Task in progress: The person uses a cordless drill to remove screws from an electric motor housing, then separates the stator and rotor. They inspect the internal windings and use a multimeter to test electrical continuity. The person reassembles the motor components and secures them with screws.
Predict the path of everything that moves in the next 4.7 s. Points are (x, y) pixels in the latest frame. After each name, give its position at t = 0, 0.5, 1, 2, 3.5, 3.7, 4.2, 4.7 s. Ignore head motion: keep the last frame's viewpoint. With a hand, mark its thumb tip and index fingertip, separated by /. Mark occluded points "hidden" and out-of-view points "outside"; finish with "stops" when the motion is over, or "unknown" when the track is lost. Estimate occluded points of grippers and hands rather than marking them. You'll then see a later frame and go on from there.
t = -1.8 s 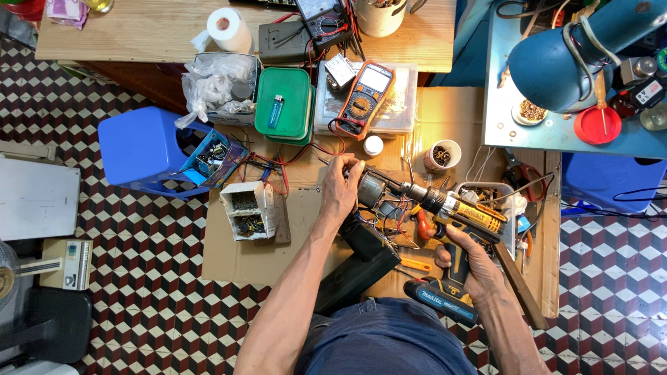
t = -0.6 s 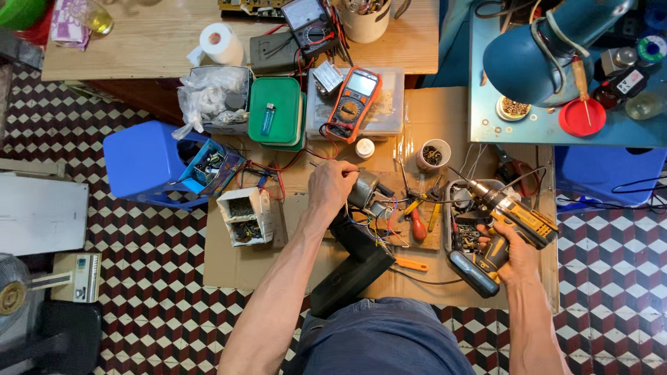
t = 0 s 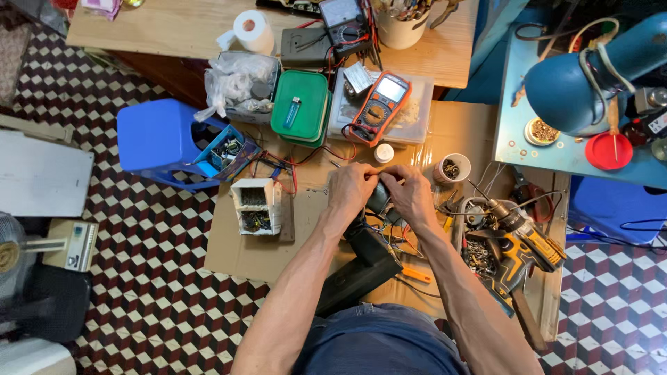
grey motor housing with stator windings: (387, 205) (387, 205) (387, 205) (394, 200) (385, 202) (383, 198) (419, 202) (423, 218)
vented motor end cover with rotor shaft: (376, 195) (376, 195) (376, 195) (379, 188) (374, 200) (373, 197) (406, 202) (409, 204)
thin metal motor screw: (377, 174) (365, 191) hidden hidden hidden hidden hidden hidden
left hand: (376, 176)/(375, 170) (359, 192)/(366, 188) (312, 208)/(318, 207) (350, 170)/(360, 180) (357, 179)/(359, 191) (358, 192)/(352, 185) (383, 199)/(380, 198) (394, 227)/(398, 180)
right hand: (383, 174)/(386, 167) (373, 198)/(376, 190) (393, 217)/(395, 210) (382, 220)/(401, 187) (367, 214)/(397, 206) (364, 210)/(387, 206) (395, 213)/(429, 210) (436, 199)/(444, 211)

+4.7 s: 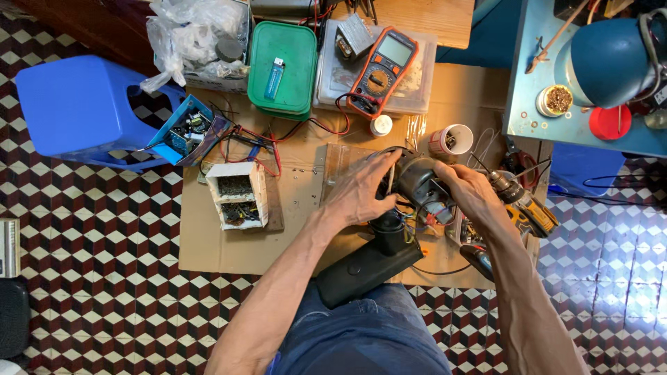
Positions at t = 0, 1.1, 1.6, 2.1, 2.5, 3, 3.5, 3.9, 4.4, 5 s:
grey motor housing with stator windings: (424, 185) (425, 182) (420, 179) (420, 182) (420, 180) (418, 180) (418, 179) (427, 195) (441, 204) (473, 219)
vented motor end cover with rotor shaft: (404, 170) (409, 180) (400, 176) (403, 178) (403, 176) (400, 177) (400, 174) (405, 180) (416, 188) (451, 203)
left hand: (395, 198)/(399, 147) (389, 202)/(427, 159) (394, 195)/(422, 158) (402, 207)/(421, 167) (403, 211)/(420, 162) (401, 211)/(419, 162) (404, 207)/(420, 159) (398, 212)/(411, 153) (388, 205)/(392, 149) (466, 226)/(423, 177)
right hand: (438, 165)/(439, 175) (401, 199)/(442, 187) (404, 199)/(438, 176) (404, 203)/(445, 196) (408, 203)/(435, 189) (407, 201)/(437, 187) (402, 197)/(427, 186) (479, 165)/(464, 173) (431, 243)/(429, 233) (411, 258)/(409, 247)

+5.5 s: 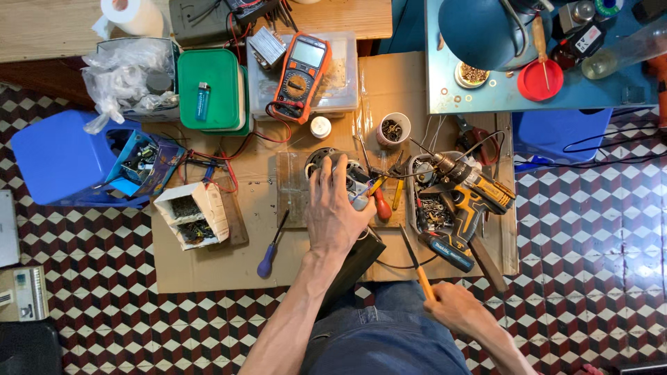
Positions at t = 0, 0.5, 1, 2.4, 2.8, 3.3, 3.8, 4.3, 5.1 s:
grey motor housing with stator windings: (352, 182) (345, 187) (339, 179) (332, 185) (331, 186) stops
orange-handled knife: (418, 267) (430, 190) (373, 155) (331, 166) stops
left hand: (370, 203)/(342, 156) (358, 207)/(324, 156) (352, 201)/(318, 157) (349, 216)/(316, 170) stops
right hand: (430, 304)/(436, 309) (428, 219)/(416, 217) (382, 156)/(371, 161) (337, 164)/(328, 168) (338, 164)/(328, 166) (338, 166)/(327, 166) (336, 166)/(327, 162) (331, 163)/(325, 167) (330, 164)/(325, 169)

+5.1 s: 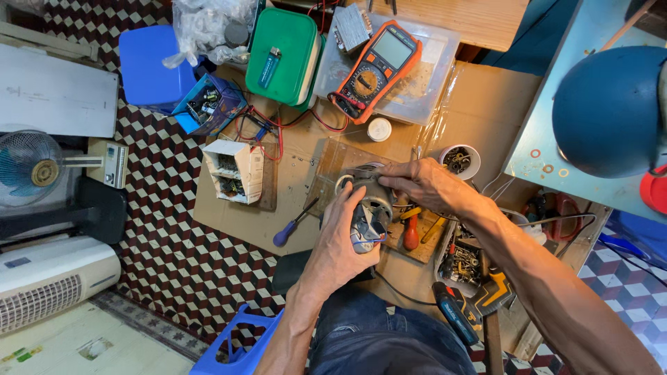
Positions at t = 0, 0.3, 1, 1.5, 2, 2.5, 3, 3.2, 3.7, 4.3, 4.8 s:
grey motor housing with stator windings: (370, 213) (378, 218) (365, 217) (383, 215) (374, 216) (375, 218) (378, 222) (383, 225) (386, 238) (375, 278) (373, 263)
vented motor end cover with rotor shaft: (370, 186) (382, 192) (357, 197) (369, 199) (361, 200) (361, 203) (365, 204) (368, 206) (374, 213) (374, 240) (358, 227)
orange-handled knife: (384, 177) (433, 176) (423, 177) (416, 178) stops
left hand: (377, 246)/(358, 186) (383, 249)/(364, 192) (345, 263)/(324, 187) (356, 221)/(398, 178) (350, 228)/(382, 195) (353, 222)/(384, 194) (352, 229)/(387, 195) (354, 229)/(388, 190) (342, 198)/(358, 177) (340, 236)/(359, 233) (321, 203)/(342, 192)
right hand: (380, 179)/(375, 179) (432, 188)/(421, 186) (358, 220)/(401, 200) (348, 221)/(403, 230) (346, 228)/(399, 238) (347, 225)/(390, 244) (348, 232)/(398, 242) (356, 235)/(410, 241) (354, 246)/(406, 252) (344, 288)/(403, 276) (343, 280)/(397, 245)

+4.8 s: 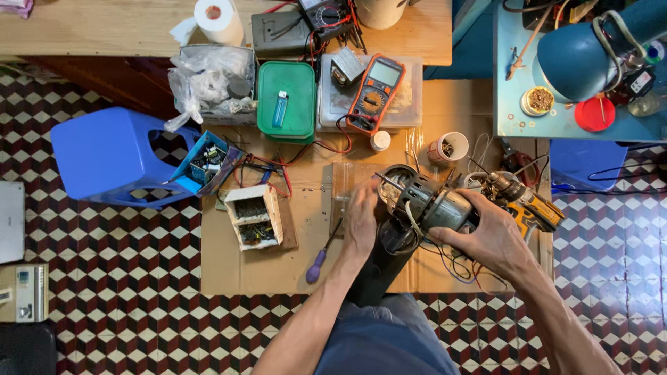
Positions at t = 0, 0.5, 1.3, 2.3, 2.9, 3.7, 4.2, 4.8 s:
grey motor housing with stator windings: (448, 214) (437, 204) (435, 205) (441, 210) (443, 214) (456, 232) (462, 231) (456, 233)
left hand: (372, 194)/(380, 184) (388, 173)/(398, 178) (383, 170)/(395, 178) (378, 169)/(389, 180) (379, 174)/(391, 181) (382, 182)/(396, 184) (383, 182)/(398, 182) (372, 183)/(387, 182)
right hand: (434, 234)/(456, 196) (428, 228)/(446, 186) (426, 227)/(443, 192) (429, 232)/(450, 191) (431, 239)/(454, 195) (443, 250)/(470, 217) (447, 248)/(483, 214) (434, 243)/(484, 224)

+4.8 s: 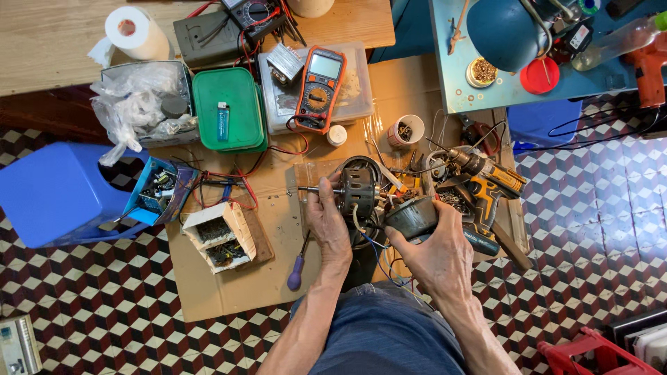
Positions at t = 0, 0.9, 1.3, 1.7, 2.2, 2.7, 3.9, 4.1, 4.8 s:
grey motor housing with stator windings: (412, 218) (408, 224) (399, 221) (407, 219) (395, 209) (399, 209) (365, 216) (353, 214) (348, 214)
vented motor end cover with rotor shaft: (355, 192) (354, 192) (361, 186) (375, 180) (359, 173) (367, 168) stops
left hand: (321, 182)/(339, 176) (312, 186)/(323, 179) (308, 177)/(323, 174) (326, 163)/(341, 167) (322, 153)/(337, 158) (326, 176)/(326, 173) (382, 237)/(366, 212) (370, 231)/(343, 205) (361, 231)/(337, 196)
right hand: (391, 232)/(437, 204) (386, 237)/(434, 212) (375, 233)/(425, 213) (383, 229)/(435, 213) (373, 219)/(422, 201) (375, 217)/(425, 204) (382, 257)/(393, 238) (390, 227)/(399, 207) (353, 239)/(357, 200)

